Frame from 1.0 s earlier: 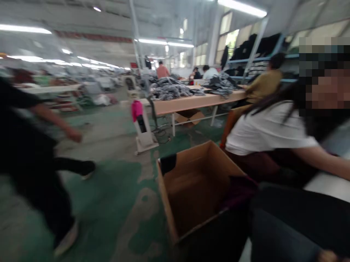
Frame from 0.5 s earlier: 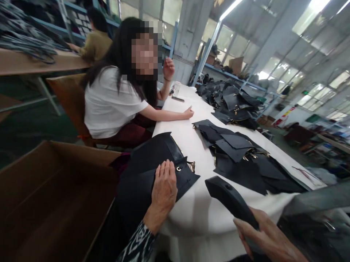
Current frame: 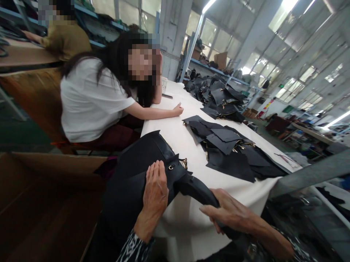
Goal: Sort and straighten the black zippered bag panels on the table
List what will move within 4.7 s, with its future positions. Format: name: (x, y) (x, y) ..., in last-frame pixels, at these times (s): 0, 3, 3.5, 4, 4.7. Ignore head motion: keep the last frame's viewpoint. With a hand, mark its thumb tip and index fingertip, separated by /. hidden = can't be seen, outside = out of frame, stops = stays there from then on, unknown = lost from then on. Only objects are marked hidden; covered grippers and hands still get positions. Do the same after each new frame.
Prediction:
black handheld trimmer with hose: (201, 194) hidden hidden (243, 209) (186, 204)
black zippered bag panel: (145, 171) hidden hidden (155, 178) (147, 182)

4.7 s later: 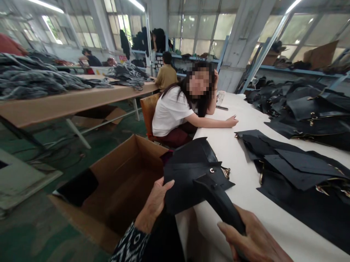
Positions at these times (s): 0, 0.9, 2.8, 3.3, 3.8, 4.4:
black handheld trimmer with hose: (221, 204) (210, 193) hidden hidden (278, 216) (240, 177)
black zippered bag panel: (192, 173) (191, 173) hidden (206, 183) (205, 185) (198, 182)
right hand: (219, 221)/(223, 227) (207, 208)/(214, 215) unknown

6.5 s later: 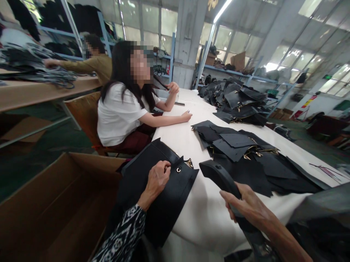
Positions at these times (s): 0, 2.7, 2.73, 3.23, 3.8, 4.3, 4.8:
black handheld trimmer with hose: (224, 182) (187, 189) (184, 188) (168, 184) (178, 181) (178, 176) (214, 189)
black zippered bag panel: (160, 188) (156, 204) (155, 206) (155, 216) (159, 214) (156, 215) (175, 207)
left hand: (169, 168)/(171, 165) (144, 169)/(150, 160) (144, 172)/(150, 162) (145, 192)/(151, 178) (145, 193)/(149, 174) (145, 196)/(148, 187) (145, 159)/(148, 158)
right hand: (220, 192)/(228, 201) (183, 207)/(186, 202) (183, 207)/(186, 202) (167, 202)/(174, 207) (177, 195)/(185, 203) (173, 187)/(181, 196) (208, 203)/(221, 219)

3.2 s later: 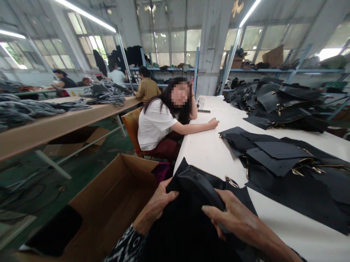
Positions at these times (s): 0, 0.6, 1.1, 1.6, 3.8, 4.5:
black handheld trimmer with hose: (203, 189) (213, 187) (213, 183) (255, 202) outside outside
black zippered bag panel: (191, 218) (193, 217) (191, 219) (208, 219) hidden (247, 187)
left hand: (182, 194)/(186, 181) (181, 195)/(183, 178) (182, 197)/(183, 190) (180, 164)/(181, 163) unknown
right hand: (204, 206)/(211, 213) (214, 202)/(222, 212) (209, 193)/(217, 203) (250, 217)/(267, 240) outside outside

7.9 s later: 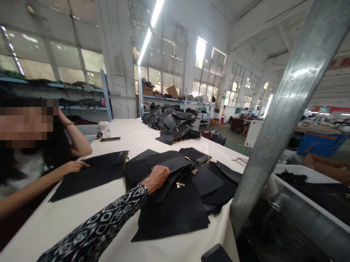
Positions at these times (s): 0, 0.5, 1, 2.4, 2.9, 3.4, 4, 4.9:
black handheld trimmer with hose: hidden hidden outside outside outside (149, 214) (157, 193) (159, 200)
black zippered bag panel: (171, 175) (127, 224) (93, 240) (97, 231) (105, 234) (94, 230) (94, 235) (94, 235)
left hand: (164, 172)/(166, 175) outside outside outside (132, 212)/(134, 206) (129, 212)/(135, 209) (130, 211)/(134, 212) (130, 211)/(134, 212)

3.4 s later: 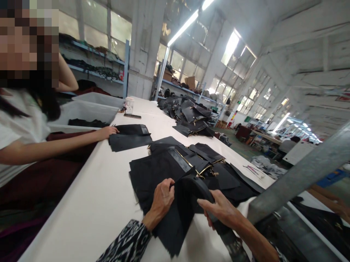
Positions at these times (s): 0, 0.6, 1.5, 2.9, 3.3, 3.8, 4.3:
black handheld trimmer with hose: (201, 193) (212, 179) (212, 185) (218, 176) (210, 184) (225, 182) (253, 219)
black zippered bag panel: (164, 193) (166, 196) (167, 196) (165, 194) (164, 197) (165, 198) (138, 177)
left hand: (171, 187)/(175, 186) (172, 186)/(175, 188) (172, 186)/(175, 188) (173, 186)/(175, 188) (174, 185)/(175, 188) (177, 186)/(177, 184) (155, 150)/(156, 148)
right hand: (198, 200)/(205, 210) (210, 185)/(217, 200) (209, 188)/(216, 203) (212, 179)/(218, 192) (205, 187)/(212, 199) (221, 188)/(229, 204) (254, 237)/outside

